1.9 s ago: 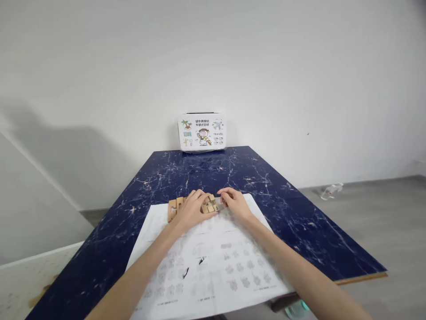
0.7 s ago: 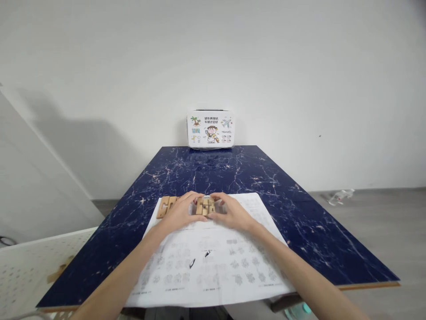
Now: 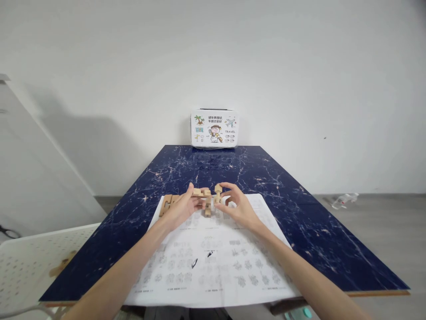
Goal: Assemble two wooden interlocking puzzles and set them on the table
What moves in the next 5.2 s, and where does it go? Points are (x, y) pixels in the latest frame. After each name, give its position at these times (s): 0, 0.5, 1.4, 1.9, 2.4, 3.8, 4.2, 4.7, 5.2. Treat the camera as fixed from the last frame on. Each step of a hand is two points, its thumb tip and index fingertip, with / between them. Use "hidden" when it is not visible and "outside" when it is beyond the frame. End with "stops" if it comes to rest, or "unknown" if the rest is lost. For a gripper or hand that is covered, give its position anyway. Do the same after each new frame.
light wooden notched puzzle bar: (200, 193) (206, 200) (208, 198) (208, 197) (200, 191) (208, 199) (208, 201) (207, 204) (206, 209)
light wooden notched puzzle bar: (218, 195) (212, 202) (213, 209) (203, 194) (196, 188) hidden hidden (208, 202) (206, 207)
left hand: (195, 182)/(213, 193) (206, 191)/(220, 201) (215, 201)/(220, 214) (209, 195)/(212, 206) (201, 188)/(199, 195) (206, 199)/(206, 195) (205, 197)/(208, 198) (218, 219)/(214, 196) (218, 222)/(216, 201)
right hand: (216, 204)/(220, 186) (212, 212)/(215, 191) (212, 217)/(209, 195) (210, 212)/(214, 187) (214, 213)/(215, 212) (217, 206)/(215, 204) (215, 210)/(213, 207) (218, 206)/(214, 203) (215, 211)/(210, 205)

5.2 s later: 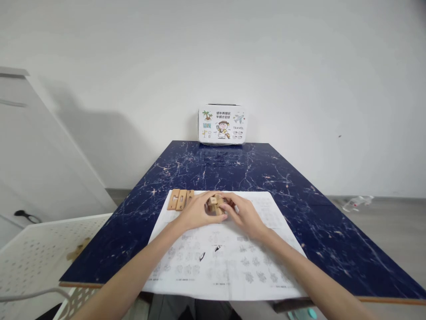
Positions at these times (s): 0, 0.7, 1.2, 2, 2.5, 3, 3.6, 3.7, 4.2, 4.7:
light wooden notched puzzle bar: (213, 204) (218, 201) (224, 191) (262, 186) stops
light wooden notched puzzle bar: (213, 202) (218, 199) (224, 190) (262, 186) stops
light wooden notched puzzle bar: (217, 207) (219, 203) (225, 192) (262, 188) stops
flat wooden piece with C-shaped notch: (174, 199) (174, 199) (174, 199) (174, 199) (176, 198) (189, 201) (207, 206) (206, 206) (203, 204) (204, 210)
flat wooden piece with central slot: (182, 200) (182, 200) (182, 200) (182, 200) (184, 198) (190, 203) (217, 207) stops
flat wooden piece with side notch: (190, 197) (190, 197) (190, 197) (191, 198) (192, 199) (198, 201) (226, 209) (225, 208) (226, 202) (227, 191)
left hand: (226, 217)/(224, 196) (226, 213)/(227, 190) (223, 203)/(219, 183) (216, 196)/(216, 194) (187, 209)/(181, 186) (203, 212)/(200, 189) (210, 225)/(213, 187) (207, 223)/(210, 187) (207, 218)/(209, 188) (218, 229)/(222, 194)
right hand: (223, 206)/(218, 199) (226, 195)/(228, 208) (231, 187)/(232, 202) (245, 181)/(247, 187) (233, 186)/(238, 193) (229, 190)/(233, 198) (227, 199)/(228, 194) (224, 206)/(225, 194) (225, 213)/(226, 189) (227, 200)/(230, 182)

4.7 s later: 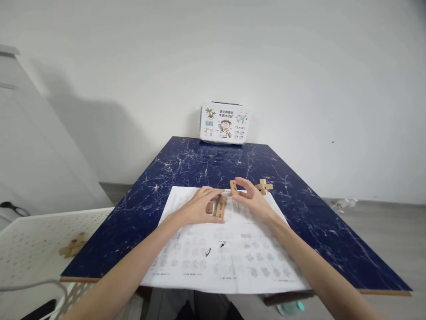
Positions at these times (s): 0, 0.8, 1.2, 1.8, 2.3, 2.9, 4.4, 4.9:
flat wooden piece with central slot: (220, 207) (221, 182) (222, 184) (223, 187) (223, 188) (223, 187) (233, 196) (235, 202)
flat wooden piece with side notch: (234, 188) (233, 191) (234, 192) (236, 195) (236, 196) (237, 195) (237, 198) (232, 200)
left hand: (224, 225)/(227, 191) (211, 179)/(221, 177) (224, 191)/(222, 176) (227, 199)/(227, 179) (228, 197)/(223, 180) (226, 194)/(224, 178) (237, 211)/(233, 187) (237, 219)/(233, 190)
right hand: (233, 198)/(234, 180) (235, 190)/(233, 194) (233, 189)/(234, 197) (235, 192)/(235, 199) (235, 189)/(236, 197) (237, 191)/(237, 197) (241, 186)/(238, 192) (239, 187)/(236, 192)

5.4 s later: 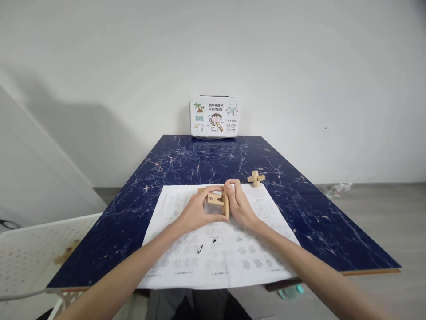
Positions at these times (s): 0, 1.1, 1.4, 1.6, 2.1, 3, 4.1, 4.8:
flat wooden piece with C-shaped notch: hidden (195, 187) (196, 173) (210, 176) (212, 181) (215, 189) stops
flat wooden piece with central slot: (226, 203) (218, 190) (218, 187) (213, 190) (214, 191) hidden (217, 194) (216, 194)
flat wooden piece with side notch: (217, 199) (213, 186) (212, 182) (211, 188) stops
left hand: (229, 222)/(224, 188) (197, 189)/(191, 196) (197, 176)/(201, 179) (207, 181)/(209, 176) (206, 183)/(210, 178) (212, 188)/(210, 180) (212, 192)/(207, 179) (211, 195)/(205, 180)
right hand: (228, 185)/(225, 189) (224, 188)/(225, 179) (223, 189)/(225, 178) (219, 194)/(221, 181) (216, 199)/(224, 197) (215, 198)/(222, 207) (217, 198)/(227, 209) (219, 199)/(227, 209)

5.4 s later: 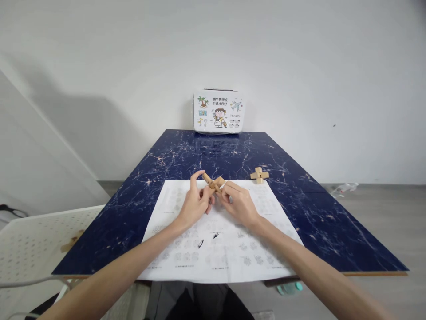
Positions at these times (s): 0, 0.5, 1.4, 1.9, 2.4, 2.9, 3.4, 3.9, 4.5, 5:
flat wooden piece with C-shaped notch: (216, 185) (215, 181) (267, 193) (272, 190) (272, 190) (272, 190) (272, 190) (272, 190) (276, 185) (275, 184)
flat wooden piece with central slot: (215, 187) (215, 184) (266, 194) (271, 192) (271, 192) (271, 192) (271, 192) (271, 192) (275, 187) (273, 187)
flat wooden piece with side notch: (210, 181) (211, 180) (265, 192) (269, 188) (269, 188) (269, 188) (269, 188) (269, 188) (273, 184) (271, 184)
left hand: (212, 186)/(207, 174) (208, 182)/(205, 173) (206, 183)/(206, 179) (183, 220)/(181, 220) (161, 222)/(156, 221) (158, 221)/(151, 222) (158, 218)/(152, 223) (152, 217)/(147, 235) (161, 221)/(152, 230) (161, 220)/(153, 228)
right hand: (221, 193)/(229, 203) (221, 190)/(231, 201) (279, 193)/(292, 208) (257, 228)/(268, 240) (260, 228)/(269, 240) (260, 225)/(272, 237) (260, 224)/(271, 236) (258, 226)/(266, 233) (257, 214)/(256, 208) (237, 195)/(243, 173)

